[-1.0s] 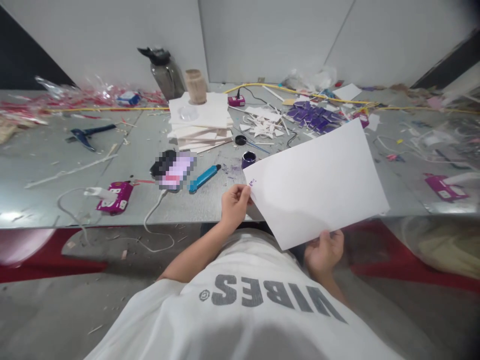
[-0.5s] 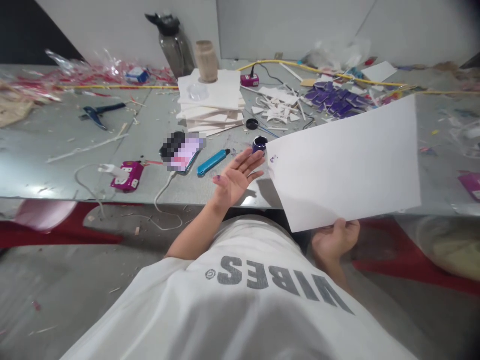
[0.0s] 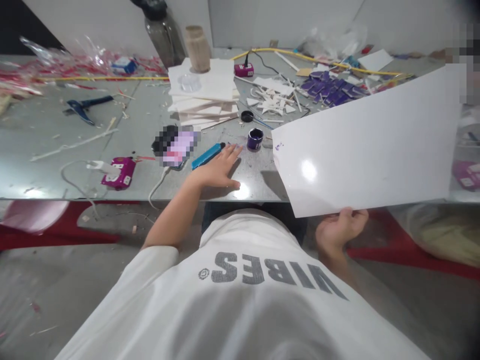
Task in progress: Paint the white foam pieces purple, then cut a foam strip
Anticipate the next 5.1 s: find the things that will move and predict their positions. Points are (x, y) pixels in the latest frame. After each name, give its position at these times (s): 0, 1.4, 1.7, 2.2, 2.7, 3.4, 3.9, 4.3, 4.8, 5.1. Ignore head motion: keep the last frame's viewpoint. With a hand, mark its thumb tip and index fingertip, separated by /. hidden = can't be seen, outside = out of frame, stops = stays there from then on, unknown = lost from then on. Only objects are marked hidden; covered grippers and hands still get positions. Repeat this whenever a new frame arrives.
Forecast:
large white foam sheet: (367, 150) (355, 144) (327, 133) (319, 129) (316, 136) (299, 136) (301, 131) (282, 130) (272, 145) (214, 143)
left hand: (237, 188)/(240, 149) (231, 138)/(230, 147) (229, 155)/(230, 174) (244, 175)/(242, 162) (226, 159)/(233, 167) (245, 180)/(239, 160) (243, 185)/(239, 169) (233, 183)/(229, 168) (228, 189)/(223, 175) unknown
right hand: (345, 207)/(354, 206) (339, 200)/(344, 199) (319, 192)/(325, 191) (309, 194)/(314, 193) (285, 198)/(302, 187) (284, 196)/(298, 187) (292, 194)/(312, 185) (292, 172)/(307, 162) (317, 162)/(335, 153) (313, 164)/(313, 169)

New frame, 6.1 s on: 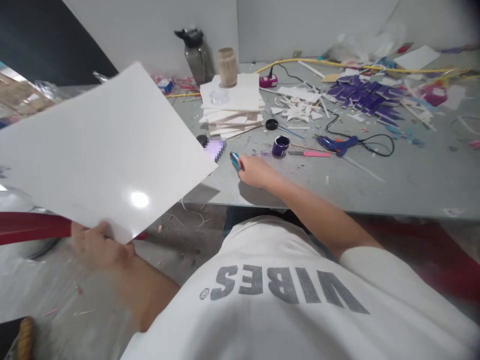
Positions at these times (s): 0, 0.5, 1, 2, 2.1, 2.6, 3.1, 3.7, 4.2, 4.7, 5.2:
large white foam sheet: (109, 155) (246, 166) (313, 167) (315, 167) (313, 168) (310, 168) (309, 167) (309, 166) (309, 165) (307, 153) (297, 130)
blue utility knife: (236, 163) (348, 183) (337, 189) (294, 184) (289, 181) (279, 177) (277, 177) (276, 176) (276, 174) (279, 176) (291, 181)
left hand: (111, 223)/(103, 215) (217, 198)/(213, 186) (280, 209)/(272, 193) (259, 150)/(256, 152) (257, 150)/(257, 153) (255, 151)/(257, 154) (260, 147)/(252, 158) (260, 147)/(252, 158) (262, 144)/(250, 156) (258, 140)/(247, 151) (240, 112)/(230, 125)
right hand: (241, 173)/(237, 168) (323, 199)/(323, 172) (302, 196)/(309, 204) (289, 199)/(288, 179) (286, 198)/(285, 175) (284, 197)/(277, 173) (284, 197)/(277, 172) (284, 197)/(277, 172) (282, 196)/(276, 170) (283, 202)/(280, 173) (289, 207)/(280, 177)

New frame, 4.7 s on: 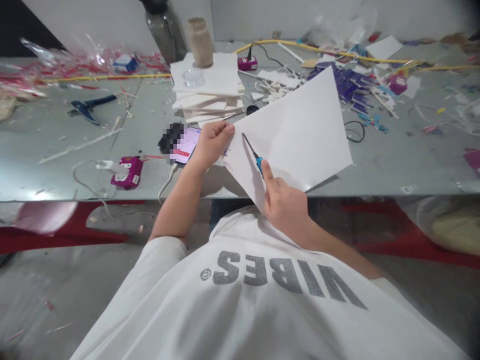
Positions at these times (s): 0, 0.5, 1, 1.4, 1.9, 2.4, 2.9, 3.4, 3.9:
large white foam sheet: (289, 140) (278, 116) (220, 49) (170, 42) (196, 62) (243, 119) (305, 164) (305, 173) (304, 164)
blue utility knife: (259, 164) (261, 167) (268, 179) (275, 169) (240, 153) (227, 150) (212, 146) stops
left hand: (238, 127)/(228, 140) (217, 94)/(207, 110) (105, 44)/(101, 72) (45, 63)/(56, 94) (80, 75)/(85, 109) (159, 100)/(150, 119) (263, 169)/(245, 156) (279, 167)/(271, 165) (249, 169)/(236, 166)
right hand: (267, 191)/(262, 162) (273, 195)/(263, 166) (285, 199)/(270, 179) (270, 176)/(279, 180) (239, 153)/(242, 145) (328, 125)/(289, 130) (335, 192)/(342, 195) (334, 194)/(329, 196) (331, 197)/(334, 206)

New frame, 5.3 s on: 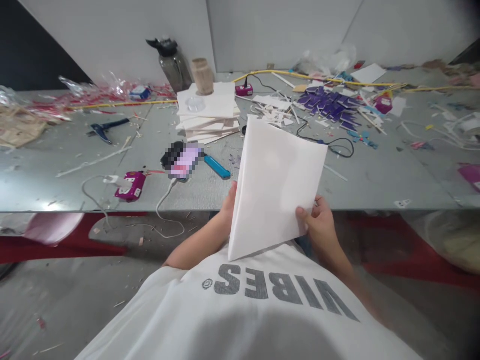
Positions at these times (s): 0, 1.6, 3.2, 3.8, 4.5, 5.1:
large white foam sheet: (276, 188) (270, 106) stops
white foam strip: hidden (221, 178) (206, 178) (226, 172) (255, 176) (256, 178)
pink-handled knife: (285, 158) (285, 158) (279, 159) (298, 141) (278, 168) (280, 169)
right hand: (295, 206)/(304, 198) (295, 95)/(300, 100) (283, 159)/(284, 161) (294, 143)/(291, 145) (278, 166)/(278, 172) (280, 167)/(279, 173)

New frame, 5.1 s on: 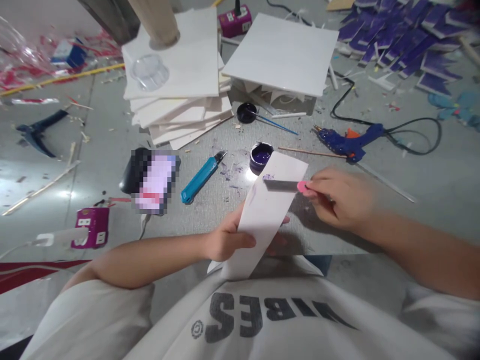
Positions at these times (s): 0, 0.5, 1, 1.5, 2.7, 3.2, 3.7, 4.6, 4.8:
white foam strip: (264, 215) (263, 214) (263, 214) (262, 217) (264, 231) (264, 232) (264, 233) (263, 196) (253, 161)
pink-handled knife: (301, 187) (301, 188) (304, 185) (303, 185) hidden hidden (319, 191) (361, 164) (376, 156)
left hand: (257, 247)/(272, 206) (255, 245)/(270, 205) (256, 245)/(271, 207) (256, 246)/(272, 207) (255, 255)/(285, 212) (256, 256)/(286, 217) (256, 257)/(286, 219) (246, 215)/(279, 214) (252, 237)/(258, 197)
right hand: (304, 190)/(299, 192) (305, 189)/(304, 194) (308, 187)/(306, 191) (307, 186)/(308, 190) unknown

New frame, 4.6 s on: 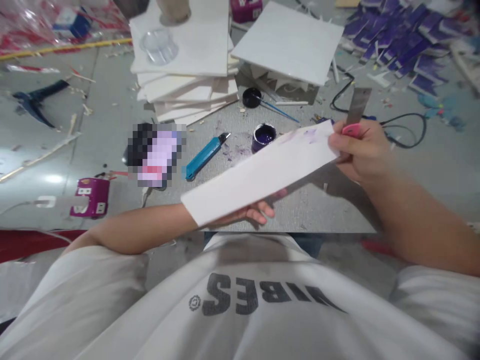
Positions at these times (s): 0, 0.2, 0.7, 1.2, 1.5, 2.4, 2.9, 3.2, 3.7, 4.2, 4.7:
white foam strip: (263, 172) (255, 141) (229, 147) (282, 163) (280, 164) (291, 183) (292, 183) (292, 184) (289, 181) (286, 177) (296, 191)
pink-handled knife: (352, 128) (356, 123) (326, 156) (316, 144) (311, 154) (306, 156) (304, 156) (303, 154) (304, 156) (309, 158) (310, 157)
left hand: (246, 184)/(276, 190) (251, 204)/(258, 171) (172, 107)/(171, 106) (269, 136)/(231, 100) (266, 138)/(231, 117) (272, 156)/(248, 140) (273, 158)/(249, 142) (275, 159)/(249, 144) (270, 154)/(245, 136) (268, 148)/(240, 132) (282, 165)/(258, 146)
right hand: (321, 143)/(333, 147) (328, 136)/(345, 142) (334, 170)/(318, 167) (311, 157)/(294, 142) (307, 163)/(290, 154) (306, 168)/(291, 143) (302, 170)/(291, 144) (303, 171)/(291, 144) (303, 172)/(289, 147) (306, 170)/(291, 151) (306, 170)/(291, 154)

